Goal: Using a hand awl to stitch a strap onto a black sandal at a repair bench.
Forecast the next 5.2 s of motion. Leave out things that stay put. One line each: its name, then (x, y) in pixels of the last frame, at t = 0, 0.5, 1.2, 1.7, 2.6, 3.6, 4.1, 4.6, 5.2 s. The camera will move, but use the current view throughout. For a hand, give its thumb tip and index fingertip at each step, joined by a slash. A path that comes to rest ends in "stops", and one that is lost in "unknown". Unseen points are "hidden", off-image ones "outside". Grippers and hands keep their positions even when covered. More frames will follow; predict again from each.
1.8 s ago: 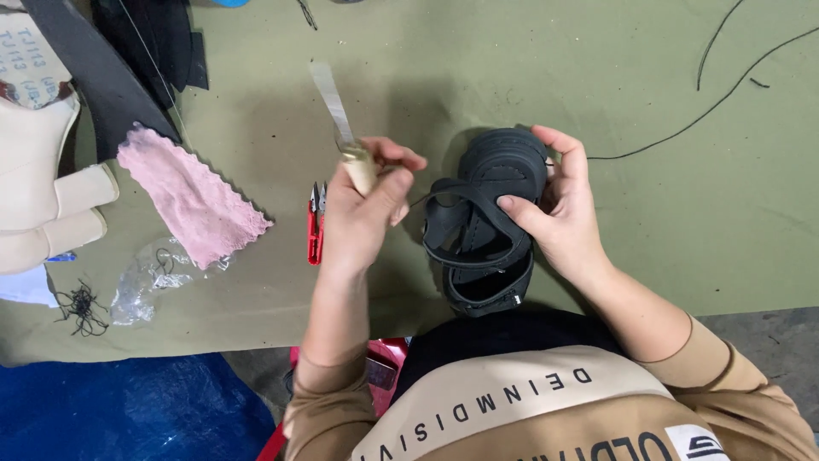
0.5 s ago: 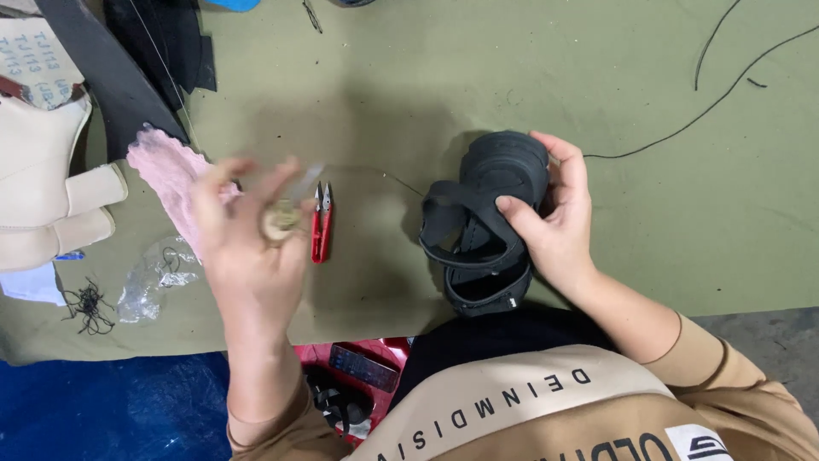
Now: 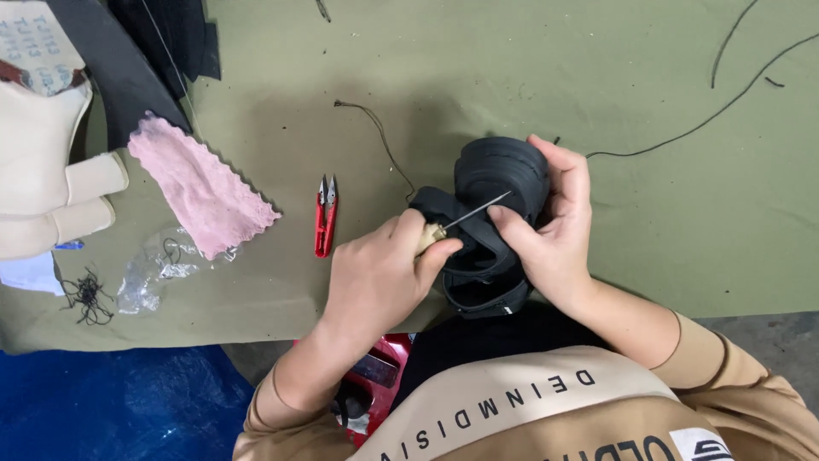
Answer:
black sandal: (493, 227) (491, 224) (494, 221) (495, 220) (497, 212) (505, 206) (504, 204) (509, 198) (502, 230)
wooden-handled awl: (436, 232) (441, 227) (451, 217) (448, 211) (466, 204) (482, 198) (465, 192) (388, 162) (470, 211)
left hand: (456, 243)/(408, 247) (459, 238)/(423, 236) (468, 226)/(439, 227) (457, 218)/(442, 213) (455, 222)/(472, 184) (466, 213)/(493, 190) (451, 202)/(473, 173) (414, 174)/(400, 153) (465, 227)/(465, 227)
right hand: (496, 206)/(535, 145) (498, 206)/(541, 139) (504, 202)/(549, 137) (511, 198)/(542, 135) (516, 194)/(536, 123) (557, 157)/(547, 124) (558, 154)/(546, 119) (548, 128)/(523, 98) (495, 211)/(503, 126)

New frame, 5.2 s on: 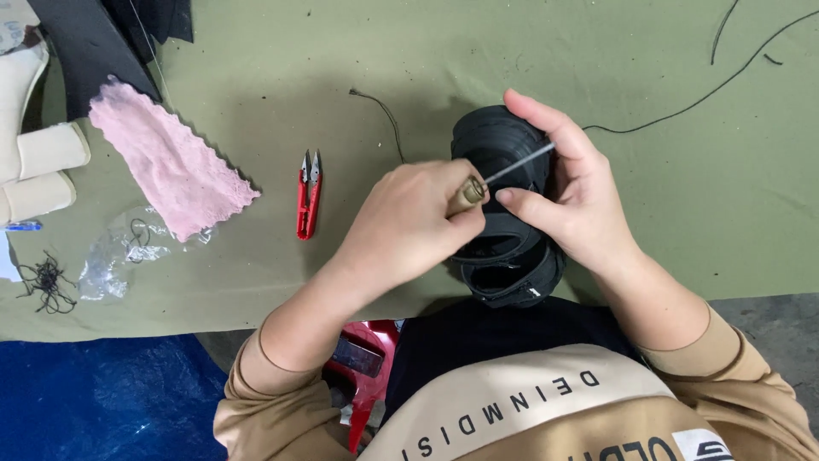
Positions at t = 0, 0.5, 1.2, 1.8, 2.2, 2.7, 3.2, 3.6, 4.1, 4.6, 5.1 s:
black sandal: (507, 211) (521, 201) (519, 197) (521, 197) (520, 196) (518, 191) stops
wooden-handled awl: (472, 191) (459, 183) (416, 215) (418, 179) (469, 181) (481, 169) (482, 167) (477, 162) (471, 161) (474, 161) (479, 163)
long black thread: (604, 129) (620, 132) stops
left hand: (467, 208)/(467, 208) (502, 185)/(499, 187) (467, 220)/(470, 226) (460, 197)/(419, 178) (493, 185)/(442, 191) (485, 169)/(441, 193) (486, 168)/(443, 194) (477, 157)/(443, 179) (466, 155)/(430, 183) (471, 157)/(436, 184) (474, 157)/(440, 183)
right hand: (500, 190)/(511, 98) (516, 170)/(536, 92) (507, 175)/(528, 100) (523, 165)/(537, 96) (526, 168)/(538, 97) (527, 164)/(538, 93) stops

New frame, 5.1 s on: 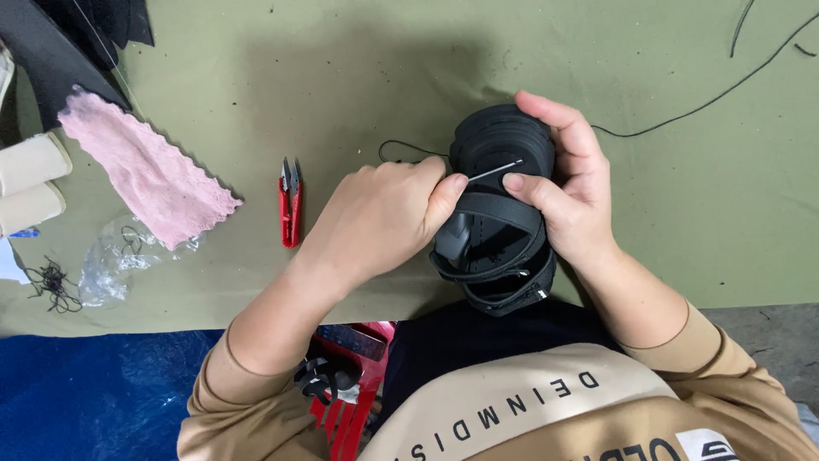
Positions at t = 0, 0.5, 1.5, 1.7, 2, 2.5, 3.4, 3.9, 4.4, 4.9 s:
black sandal: (499, 210) (501, 210) (499, 210) (500, 210) (500, 210) (492, 210) (487, 245) (495, 248) stops
wooden-handled awl: (461, 182) (460, 175) (452, 181) (456, 182) (460, 177) (366, 182) (415, 182) (446, 184) (454, 182) (455, 180)
long black thread: (614, 134) (614, 134) (614, 134) (614, 134) (614, 134) (614, 134) (555, 181) (592, 178) (607, 176) (618, 173)
left hand: (455, 178)/(420, 203) (464, 174)/(421, 181) (447, 180)/(407, 196) (454, 182)/(411, 198) (457, 178)/(421, 193) (408, 203)/(375, 182) (459, 231)/(475, 181) (484, 231)/(498, 186) (489, 229)/(501, 184) (489, 227)/(503, 179)
right hand: (509, 180)/(524, 103) (510, 179)/(527, 103) (507, 181)/(524, 103) (508, 182)/(525, 103) (508, 181)/(524, 102) (522, 183)/(529, 93) (557, 203)/(573, 217) (600, 195)/(615, 206) (620, 186)/(634, 191) (632, 179)/(646, 180)

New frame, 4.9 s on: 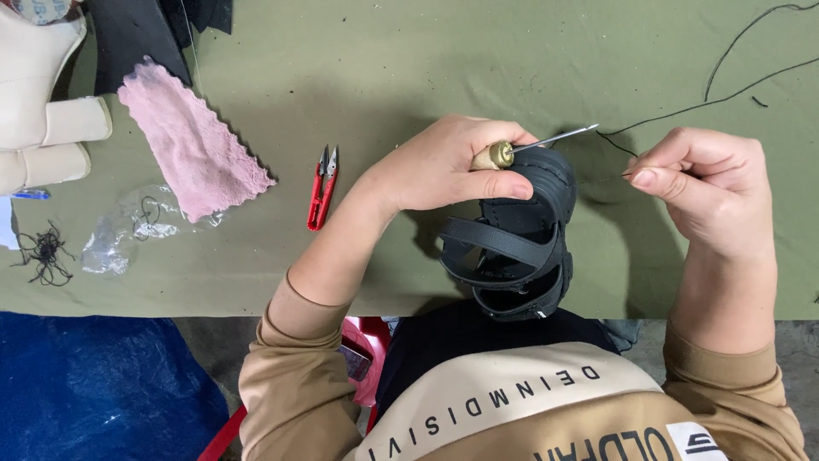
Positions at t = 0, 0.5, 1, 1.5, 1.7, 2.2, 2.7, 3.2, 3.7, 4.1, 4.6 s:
black sandal: (518, 233) (516, 231) (515, 215) (502, 220) (499, 232) (501, 232) (516, 208) stops
wooden-handled awl: (500, 154) (498, 152) (495, 128) (459, 155) (454, 167) (437, 173) (213, 273) (163, 144) (239, 116) (350, 133) (486, 154)
long black thread: (622, 174) (622, 172) (627, 144) (627, 144) (627, 144) (626, 156) (603, 148) (591, 124) (599, 125) stops
left hand: (529, 189)/(537, 161) (527, 183)/(532, 164) (524, 144)/(531, 127) (492, 205)/(481, 131) (487, 217)/(492, 146) (461, 208)/(462, 166) (275, 295)/(270, 298) (180, 133)/(174, 146) (252, 99)/(264, 96) (461, 152)/(465, 87) (487, 164)/(494, 130)
right hand: (634, 179)/(644, 181) (633, 178)/(642, 177) (604, 163)/(610, 105) (525, 208)/(538, 159) (533, 226)/(542, 178) (539, 227)/(549, 182) (562, 177)/(567, 140) (777, 112)/(769, 86) (737, 128)/(746, 115) (530, 189)/(586, 117) (542, 181)/(568, 121)

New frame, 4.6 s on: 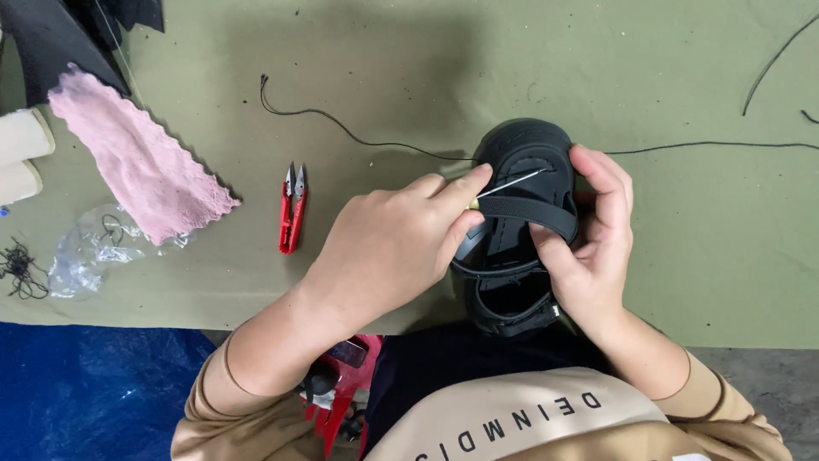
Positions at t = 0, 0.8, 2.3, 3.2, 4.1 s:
black sandal: (516, 227) (517, 222) (514, 226) (514, 224) (551, 235)
left hand: (473, 215)/(482, 170) (475, 198)/(483, 168) (471, 217)/(480, 170) (475, 221)/(475, 175) (485, 198)/(509, 231)

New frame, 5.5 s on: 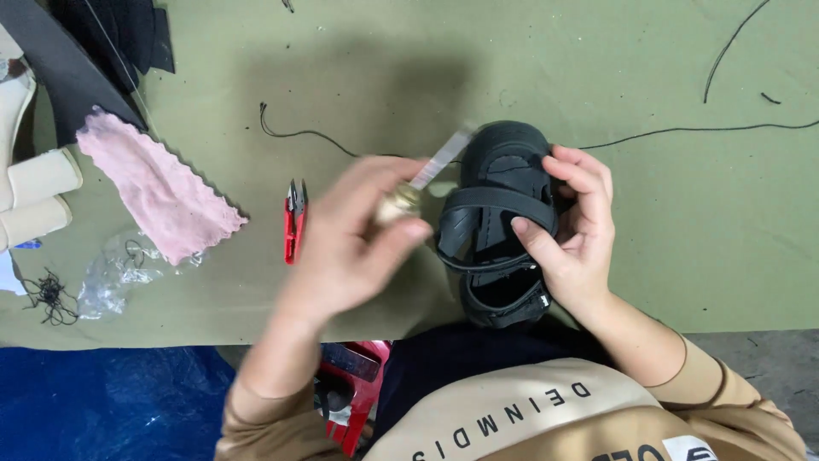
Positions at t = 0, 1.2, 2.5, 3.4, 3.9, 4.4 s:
wooden-handled awl: (404, 199) (464, 274) (465, 207) (466, 216) stops
left hand: (427, 225)/(427, 168) (473, 285)/(478, 257) (461, 224)/(465, 177) (472, 235)/(437, 210) (467, 234)/(442, 196) (465, 234)/(440, 195)
right hand: (519, 218)/(551, 164) (537, 226)/(520, 222) (538, 227)/(519, 228) (520, 236)/(524, 220) stops

